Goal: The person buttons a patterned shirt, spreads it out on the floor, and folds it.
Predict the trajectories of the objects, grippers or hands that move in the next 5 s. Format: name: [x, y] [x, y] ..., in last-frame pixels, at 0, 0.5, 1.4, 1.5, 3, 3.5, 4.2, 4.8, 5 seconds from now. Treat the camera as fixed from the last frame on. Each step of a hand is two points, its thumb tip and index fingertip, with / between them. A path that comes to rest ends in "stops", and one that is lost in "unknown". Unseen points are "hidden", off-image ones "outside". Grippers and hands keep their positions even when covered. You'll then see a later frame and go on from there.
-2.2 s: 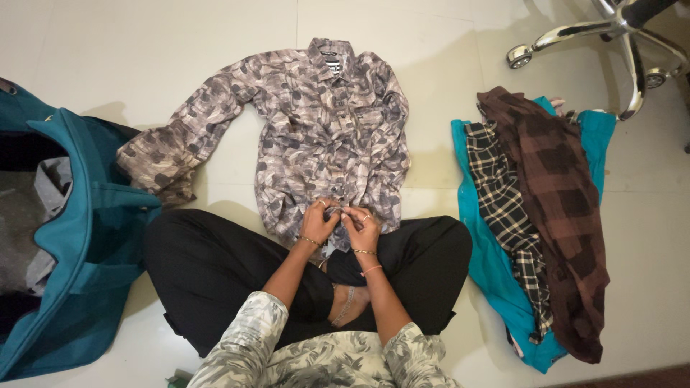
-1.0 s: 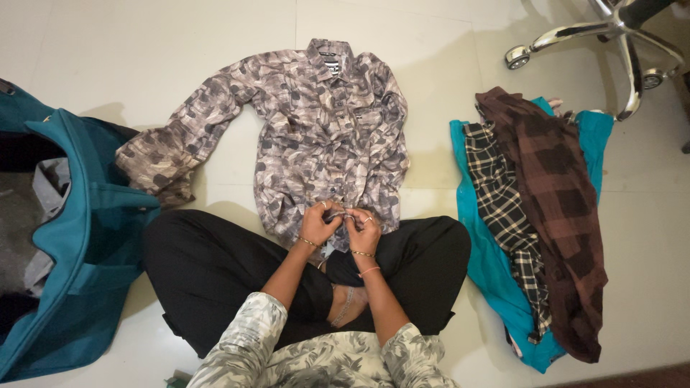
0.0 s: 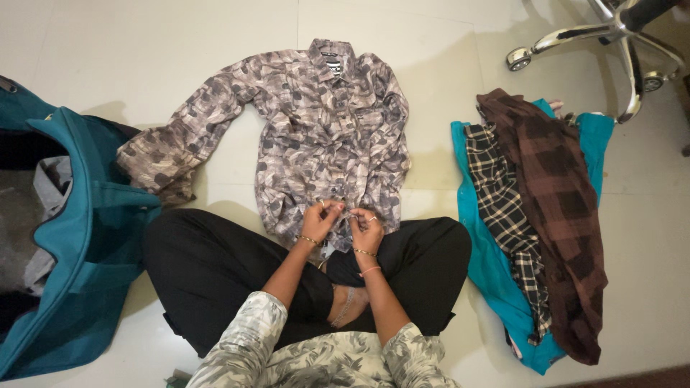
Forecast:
left hand: [340, 208]/[343, 205] [344, 217]/[345, 207] [339, 214]/[342, 207] [339, 213]/[342, 207] [219, 152]/[209, 140] [160, 143]/[138, 133] [182, 161]/[175, 160] [211, 143]/[202, 147] [231, 142]/[233, 149]

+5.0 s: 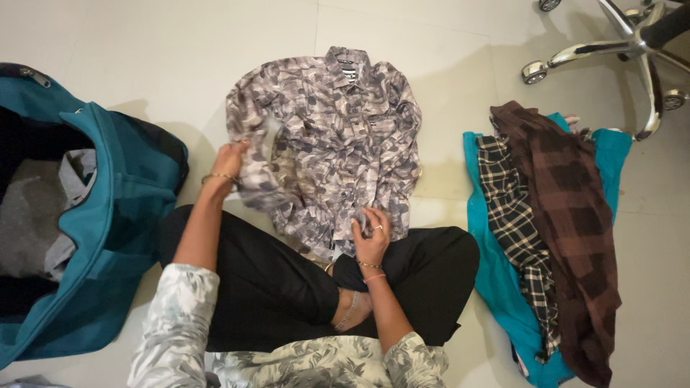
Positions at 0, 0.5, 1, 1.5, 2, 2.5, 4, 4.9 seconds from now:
left hand: [246, 144]/[248, 152] [293, 179]/[304, 186] [285, 176]/[295, 183] [317, 203]/[323, 214] [311, 203]/[320, 213] [314, 201]/[324, 212] [327, 236]/[315, 199] [317, 243]/[325, 228]
right hand: [355, 221]/[364, 211] [304, 245]/[336, 197] [324, 231]/[328, 214] [344, 219]/[336, 215] [333, 217]/[318, 226] [323, 233]/[317, 239] [345, 225]/[349, 216] [351, 224]/[354, 219]

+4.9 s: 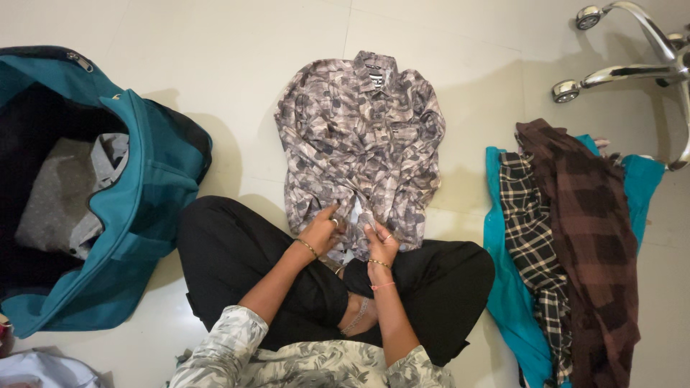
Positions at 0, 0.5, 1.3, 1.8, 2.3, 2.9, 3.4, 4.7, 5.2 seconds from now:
left hand: [333, 241]/[342, 228] [338, 224]/[345, 215] [361, 248]/[354, 243] [348, 226]/[339, 232] [336, 219]/[328, 223] [340, 229]/[332, 226] [340, 227]/[331, 227] [342, 227]/[334, 223] [342, 228]/[336, 221]
right hand: [368, 227]/[371, 221] [358, 230]/[372, 219] [361, 231]/[363, 222] [351, 229]/[353, 224] stops

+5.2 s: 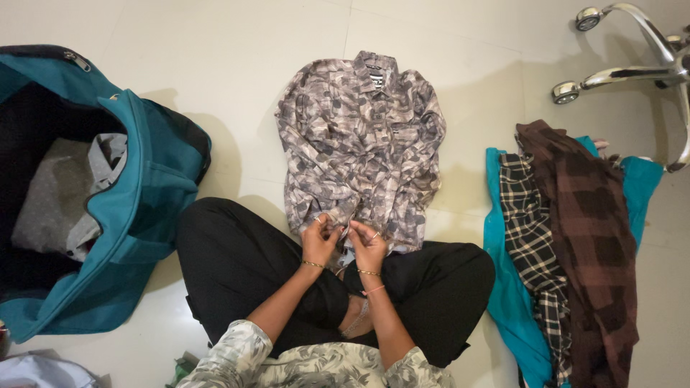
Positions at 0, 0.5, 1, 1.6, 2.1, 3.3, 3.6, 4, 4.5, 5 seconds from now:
left hand: [342, 228]/[336, 222] [341, 227]/[337, 221] [341, 229]/[334, 221] [339, 230]/[335, 225] [340, 231]/[337, 224] [345, 234]/[342, 226] [352, 245]/[356, 237] [357, 249]/[358, 234] [348, 248]/[352, 232] [341, 234]/[341, 225]
right hand: [351, 231]/[353, 223] [350, 232]/[352, 226] [354, 231]/[354, 226] [350, 232]/[351, 226] [347, 231]/[351, 227] [356, 232]/[357, 229] [362, 232]/[362, 229] [365, 232]/[365, 229] [363, 231]/[363, 230] [356, 226]/[350, 227]

